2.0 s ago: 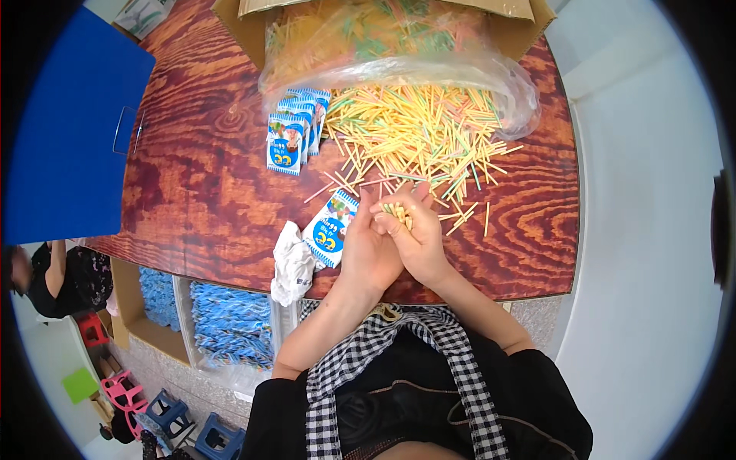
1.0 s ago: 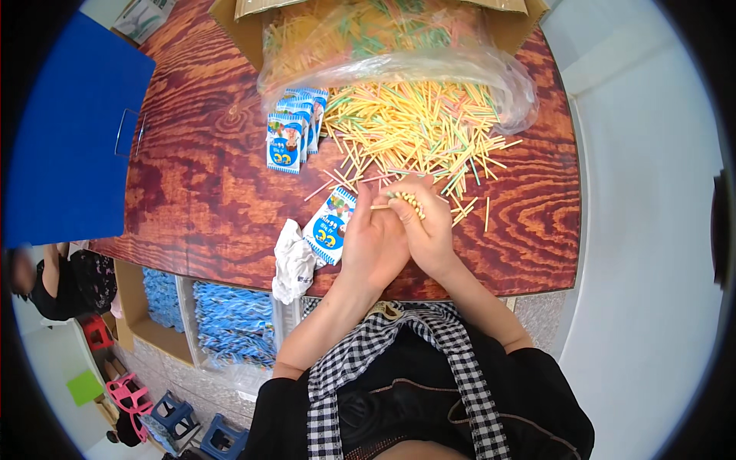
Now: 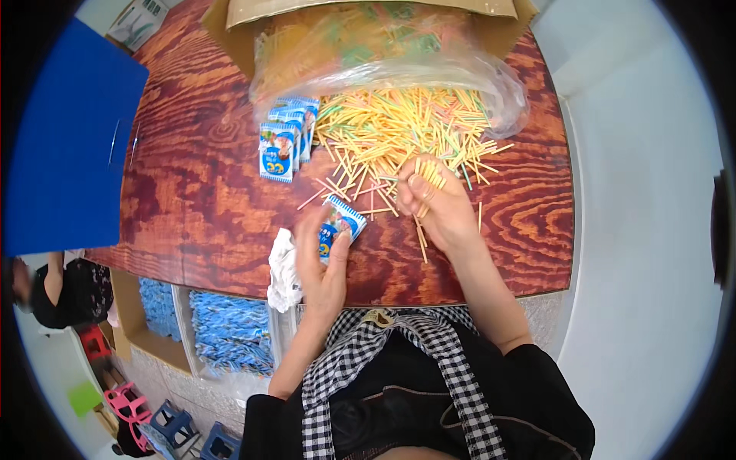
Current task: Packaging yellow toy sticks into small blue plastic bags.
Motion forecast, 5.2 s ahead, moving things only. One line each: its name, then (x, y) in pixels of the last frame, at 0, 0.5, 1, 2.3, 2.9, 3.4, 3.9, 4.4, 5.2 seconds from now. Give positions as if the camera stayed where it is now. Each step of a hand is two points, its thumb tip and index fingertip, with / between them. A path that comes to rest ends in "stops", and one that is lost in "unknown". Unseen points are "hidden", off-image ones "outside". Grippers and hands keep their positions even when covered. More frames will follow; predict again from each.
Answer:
bundle of yellow toy sticks: (427, 181) (391, 228) (397, 232) (401, 233) (471, 172) (453, 151) (432, 203) (414, 194) (410, 221)
small blue printed plastic bag: (338, 228) (338, 228) (321, 227) (279, 229) (325, 241) (362, 239) (366, 249) (390, 252) (382, 260)
left hand: (339, 233)/(331, 207) (326, 210)/(362, 194) (313, 225)/(300, 223) (275, 220)/(278, 223) (319, 232)/(323, 233) (353, 237)/(350, 241) (354, 237)/(356, 239) (373, 242)/(379, 233) (373, 240)/(382, 236)
right hand: (415, 173)/(405, 180) (367, 224)/(364, 222) (375, 230)/(368, 230) (379, 231)/(373, 230) (460, 167)/(457, 176) (450, 160)/(450, 156) (421, 188)/(408, 197) (417, 166)/(398, 182) (402, 215)/(386, 222)

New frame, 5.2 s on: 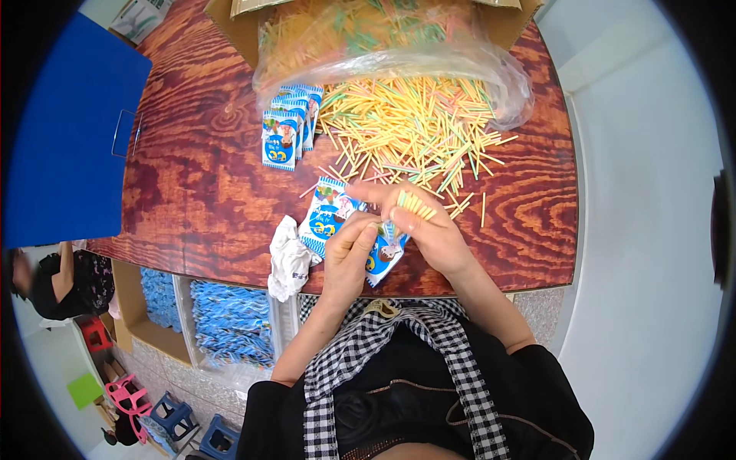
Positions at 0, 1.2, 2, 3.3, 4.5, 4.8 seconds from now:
small blue printed plastic bag: (384, 248) (369, 232) (364, 223) (327, 215) (291, 150) (291, 150)
left hand: (376, 228)/(385, 224) (361, 216)/(361, 206) (361, 223)/(361, 217) (315, 216)/(315, 211) (326, 212)/(308, 203) (310, 212)/(305, 214)
right hand: (405, 201)/(389, 209) (382, 198)/(362, 187) (388, 224)/(381, 213) (345, 232)/(329, 212) (444, 157)/(436, 141) (437, 155)/(429, 146)

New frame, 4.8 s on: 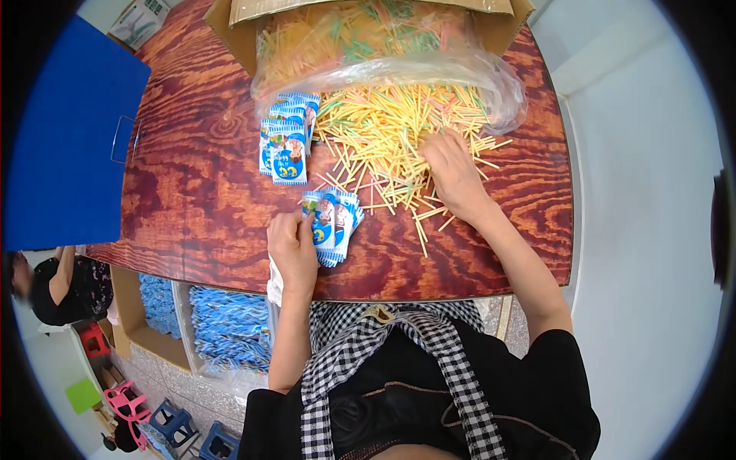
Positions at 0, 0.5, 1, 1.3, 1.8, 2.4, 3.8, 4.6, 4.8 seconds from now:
bundle of yellow toy sticks: (430, 144) (436, 163) (406, 194) (408, 221) (406, 195) (403, 202) (421, 199) (421, 208) (421, 210)
small blue printed plastic bag: (320, 221) (316, 214) (331, 200) (403, 182) (373, 164) (370, 190) (396, 186) (432, 264) (424, 261)
left hand: (308, 218)/(304, 220) (297, 221)/(297, 213) (326, 200)/(338, 191) (390, 178)/(399, 177) (367, 170)/(381, 170) (367, 187)/(382, 176) (379, 182)/(397, 170) (405, 251)/(401, 249) (404, 247)/(398, 246)
right hand: (432, 161)/(425, 152) (425, 154)/(427, 158) (408, 175)/(381, 178) (399, 200)/(388, 204) (399, 192)/(395, 203) (384, 193)/(384, 181) (402, 191)/(397, 187) (400, 205)/(392, 198) (397, 209)/(391, 203)

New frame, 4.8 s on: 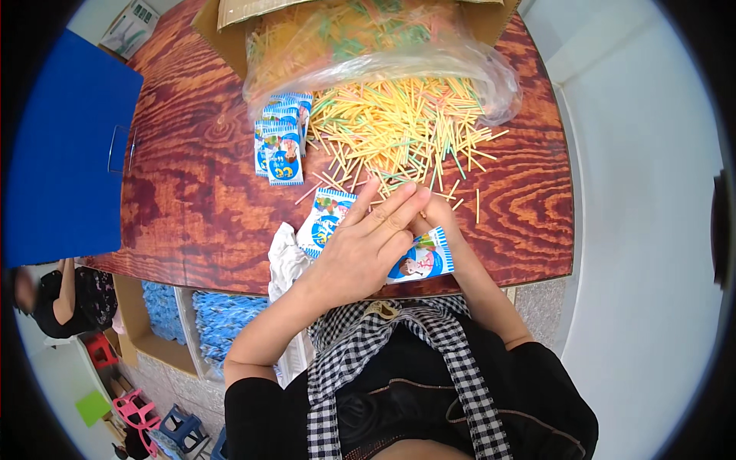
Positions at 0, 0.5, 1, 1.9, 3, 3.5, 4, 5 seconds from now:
bundle of yellow toy sticks: (418, 205) (418, 210) (417, 212) (416, 217) hidden (437, 196) (442, 157) (424, 166)
small blue printed plastic bag: (419, 258) (327, 231) (347, 226) (339, 226) (349, 235) (375, 239) (368, 234) (377, 232)
left hand: (402, 242)/(397, 242) (310, 219)/(313, 215) (330, 217)/(334, 222) (329, 220)/(338, 223) (334, 226)/(336, 231) (355, 235)/(355, 232) stops
right hand: (395, 205)/(388, 199) (399, 212)/(398, 218) (398, 214)/(396, 216) (396, 219)/(394, 222) unknown

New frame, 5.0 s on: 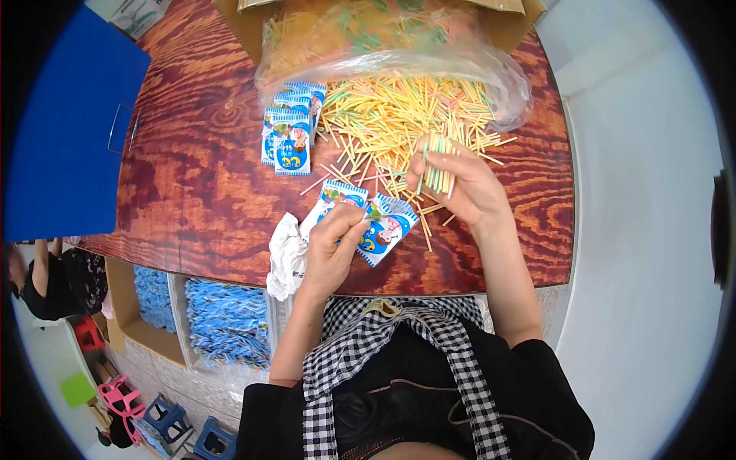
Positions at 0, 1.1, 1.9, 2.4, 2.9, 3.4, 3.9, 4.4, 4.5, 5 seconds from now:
bundle of yellow toy sticks: (438, 166) (422, 191) (430, 200) (398, 195) hidden hidden hidden hidden hidden hidden
small blue printed plastic bag: (385, 229) (397, 235) (397, 237) (394, 213) (384, 221) (381, 220) (347, 228) (285, 142) (284, 143) (283, 147)
left hand: (365, 225)/(363, 224) (381, 232)/(384, 228) (379, 232)/(379, 226) (372, 219)/(376, 207) (364, 218)/(364, 206) (372, 225)/(373, 210) (329, 220)/(329, 217) (279, 127)/(275, 126) (276, 125)/(268, 122) (322, 209)/(318, 197)
right hand: (433, 147)/(418, 143) (430, 170)/(410, 188) (436, 182)/(419, 186) (413, 194)/(379, 180) (405, 211)/(407, 209) (409, 220)/(407, 215) (372, 237)/(368, 230) (412, 212)/(416, 205) (419, 221)/(423, 201) (399, 205)/(407, 160)

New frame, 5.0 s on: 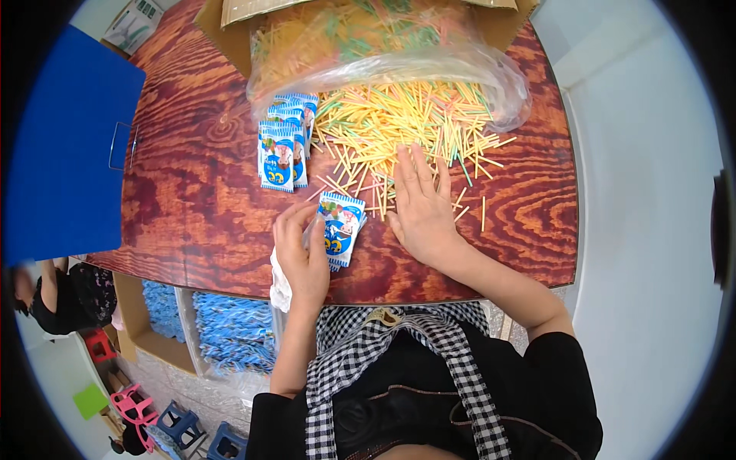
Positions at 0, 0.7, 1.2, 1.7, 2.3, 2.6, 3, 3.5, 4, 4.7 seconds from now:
bundle of yellow toy sticks: hidden hidden (441, 148) (422, 190) (430, 196) (424, 200) (483, 189) (457, 218) (447, 216) (431, 214)
left hand: (319, 221)/(314, 210) (330, 225)/(323, 211) (335, 230)/(329, 214) (378, 190)/(377, 166) (422, 195)/(427, 168) (371, 180)/(428, 178) (354, 213)/(374, 195) (327, 231)/(331, 220) (328, 223)/(314, 209) (306, 222)/(304, 217)
right hand: (397, 212)/(402, 167) (415, 177)/(419, 143) (444, 151)/(448, 151) (422, 184)/(408, 187) (428, 192)/(419, 202) (410, 195)/(410, 196) (470, 186)/(464, 193) (457, 223)/(459, 214) (437, 220)/(436, 213) (423, 210)/(416, 211)

